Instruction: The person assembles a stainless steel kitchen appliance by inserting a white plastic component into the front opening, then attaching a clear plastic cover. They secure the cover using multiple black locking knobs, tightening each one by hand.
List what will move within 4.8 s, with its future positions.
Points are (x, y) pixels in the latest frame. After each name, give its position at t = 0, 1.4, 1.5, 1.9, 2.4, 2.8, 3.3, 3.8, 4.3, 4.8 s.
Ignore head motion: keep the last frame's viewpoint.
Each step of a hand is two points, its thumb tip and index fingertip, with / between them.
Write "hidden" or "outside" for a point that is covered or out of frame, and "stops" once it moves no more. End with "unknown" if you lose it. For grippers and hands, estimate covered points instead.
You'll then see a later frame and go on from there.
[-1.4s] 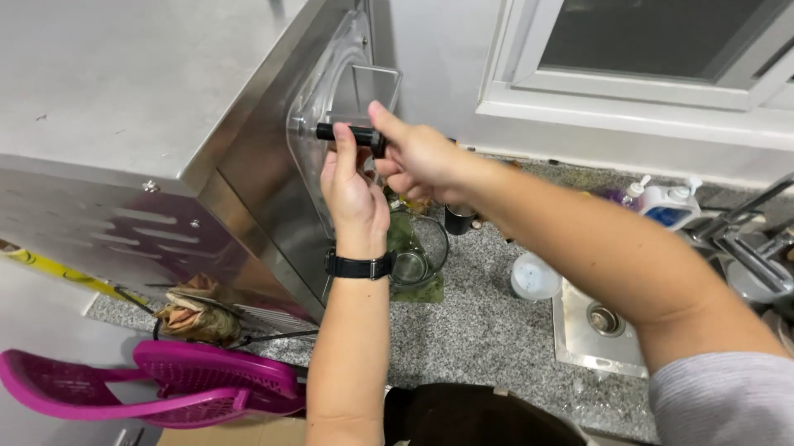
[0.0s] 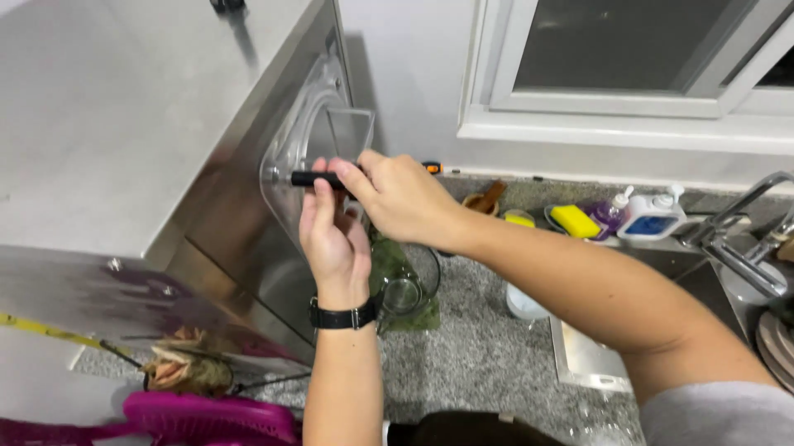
black locking knob: (226, 4) (226, 4) (226, 4) (226, 4) (226, 4) (226, 4) (125, 32) (392, 87) (360, 94) (366, 98)
left hand: (316, 177)/(321, 159) (324, 189)/(328, 168) (324, 191)/(328, 171) (321, 181)/(342, 178) (363, 233)/(389, 229) (403, 173)/(413, 179) (428, 175)/(425, 175) (380, 131)/(384, 116) (350, 95)/(352, 71) (345, 92)/(357, 81)
right hand: (340, 160)/(364, 200) (353, 199)/(346, 164) (354, 200)/(347, 180) (344, 194)/(355, 164) outside outside (130, 25)/(107, 5) (386, 82)/(375, 69) (369, 89)/(353, 79) (377, 107)/(373, 73)

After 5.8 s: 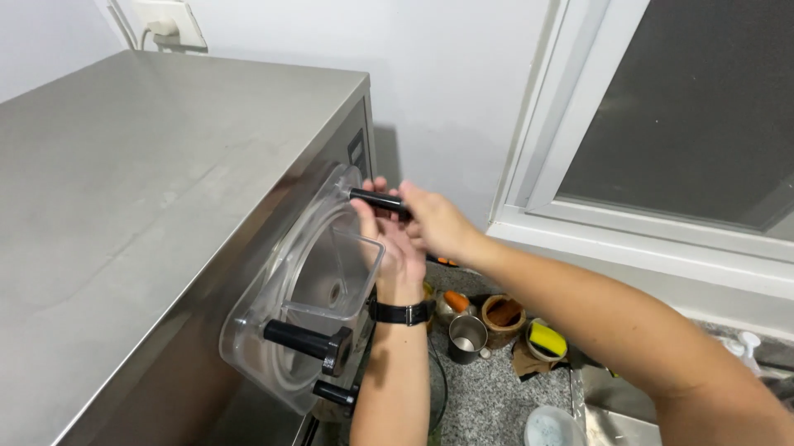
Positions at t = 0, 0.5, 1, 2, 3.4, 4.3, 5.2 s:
black locking knob: (381, 201) (380, 199) (377, 194) (375, 194) (373, 200) (373, 196) (360, 198)
left hand: (359, 198)/(374, 181) (348, 203)/(366, 184) (356, 199)/(366, 178) (360, 212)/(362, 191) outside outside outside
right hand: (393, 198)/(397, 211) (400, 188)/(403, 206) (389, 213)/(383, 187) (379, 215)/(378, 189) (398, 176)/(381, 209) (324, 407)/(338, 381) (365, 208)/(367, 198)

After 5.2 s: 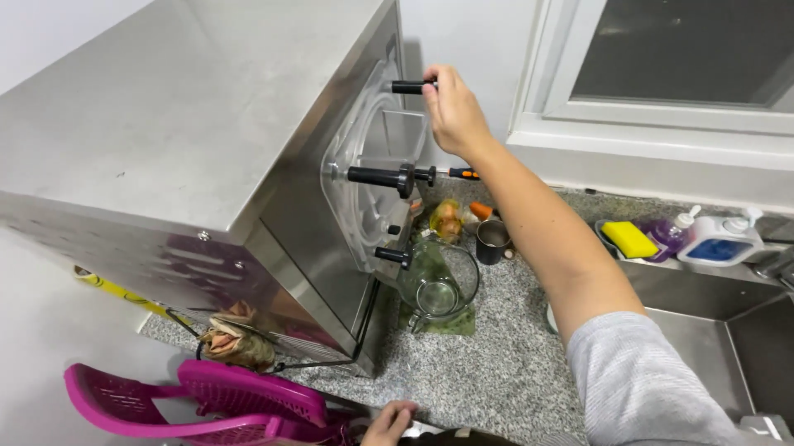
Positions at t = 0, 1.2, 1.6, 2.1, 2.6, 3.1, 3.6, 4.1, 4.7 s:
left hand: (408, 407)/(416, 406) (405, 415)/(413, 419) (403, 417)/(410, 418) (433, 422)/(437, 428) (403, 421)/(412, 424) (411, 425)/(421, 431) (457, 437)/(466, 439) outside outside
right hand: (427, 81)/(425, 77) (430, 167)/(428, 177) (422, 177)/(430, 173) (439, 185)/(433, 170) (408, 224)/(408, 200) (386, 259)/(391, 244) (457, 370)/(462, 342) outside outside

